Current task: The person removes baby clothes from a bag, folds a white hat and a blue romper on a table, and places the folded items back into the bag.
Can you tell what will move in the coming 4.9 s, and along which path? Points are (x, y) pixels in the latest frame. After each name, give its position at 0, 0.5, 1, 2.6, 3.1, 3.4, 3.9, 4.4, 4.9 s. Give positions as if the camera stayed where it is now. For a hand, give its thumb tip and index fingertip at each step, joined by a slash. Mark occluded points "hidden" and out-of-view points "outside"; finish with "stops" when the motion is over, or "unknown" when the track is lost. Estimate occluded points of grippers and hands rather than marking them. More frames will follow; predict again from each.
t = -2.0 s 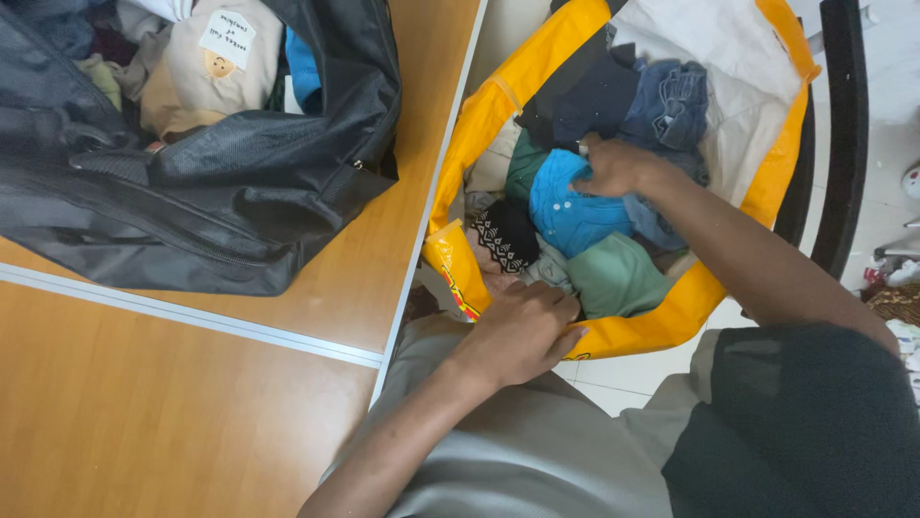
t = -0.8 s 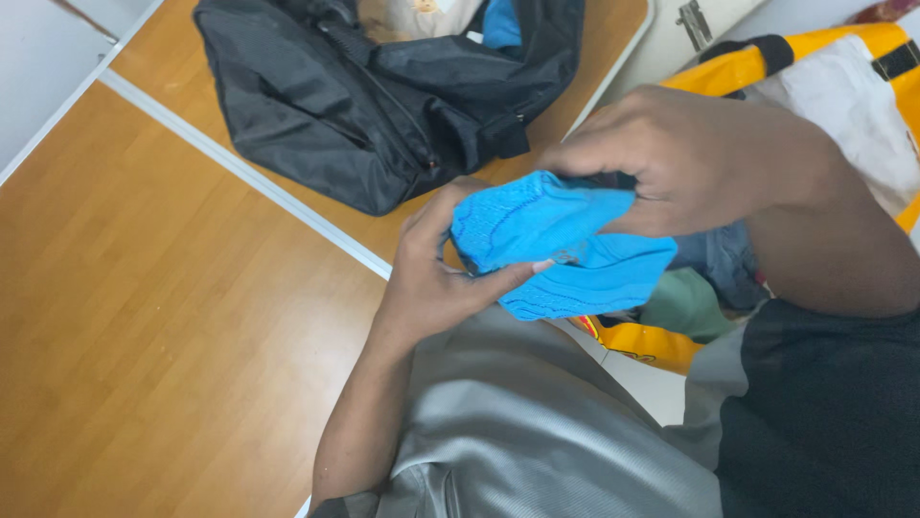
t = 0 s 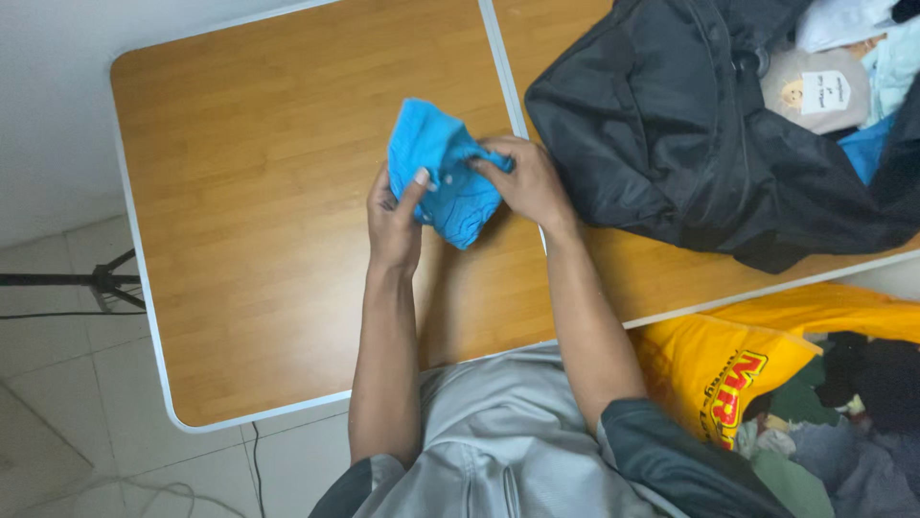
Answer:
blue baby romper: (446, 173) (483, 260) (434, 195) (383, 118) (385, 80) (428, 197) (431, 202) (433, 203) (423, 205)
left hand: (412, 165)/(412, 156) (445, 289)/(434, 242) (360, 115)/(335, 113) (175, 102)/(177, 113) (210, 145)/(216, 133) (355, 284)/(367, 271) (335, 302)/(343, 267) (307, 273)/(277, 241) (306, 266)/(290, 264)
right hand: (468, 161)/(470, 147) (508, 233)/(501, 192) (486, 154)/(487, 134) unknown

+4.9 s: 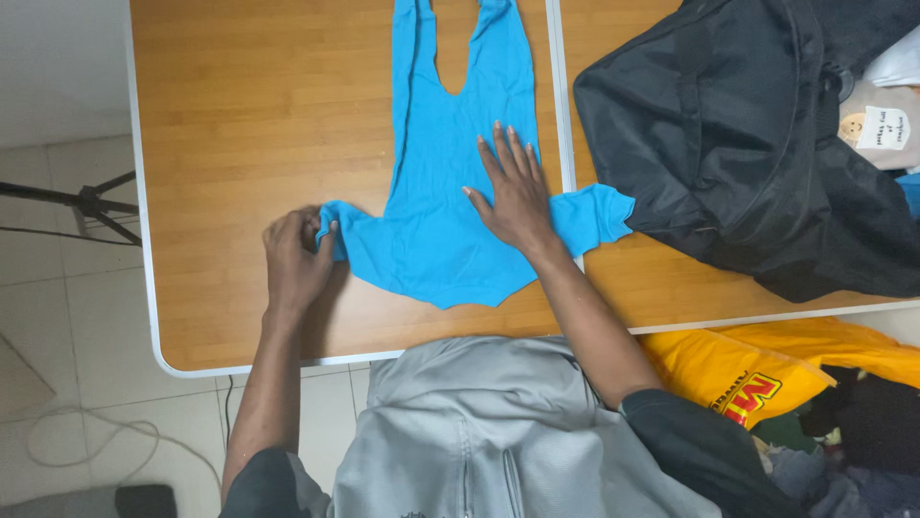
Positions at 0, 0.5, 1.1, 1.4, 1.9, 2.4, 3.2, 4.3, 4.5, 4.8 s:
blue baby romper: (460, 187) (460, 176) (460, 176) (460, 176) (460, 176) (459, 186) (453, 180) (463, 192) (458, 206) (459, 215)
left hand: (331, 229)/(315, 224) (379, 173)/(368, 152) (437, 104)/(403, 68) (428, 77)/(389, 39) (449, 62)/(402, 9) (392, 24)/(388, 5) (385, 12)/outside (431, 241)/(441, 231) (429, 263)/(438, 253) (427, 292)/(435, 277)
right hand: (471, 188)/(487, 140) (476, 151)/(491, 100) (482, 101)/(501, 50) (480, 97)/(497, 47) (477, 60)/(514, 0) (496, 11)/outside outside (507, 238)/(507, 229) (509, 259)/(509, 250) (509, 289)/(511, 280)

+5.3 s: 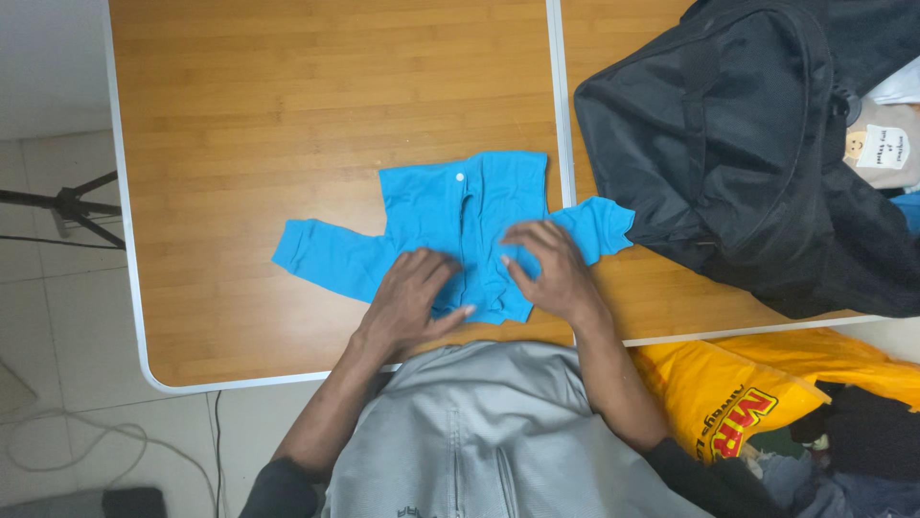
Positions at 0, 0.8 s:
left hand: (469, 314)/(455, 272) (559, 284)/(545, 222)
right hand: (500, 269)/(502, 248) (600, 223)/(612, 196)

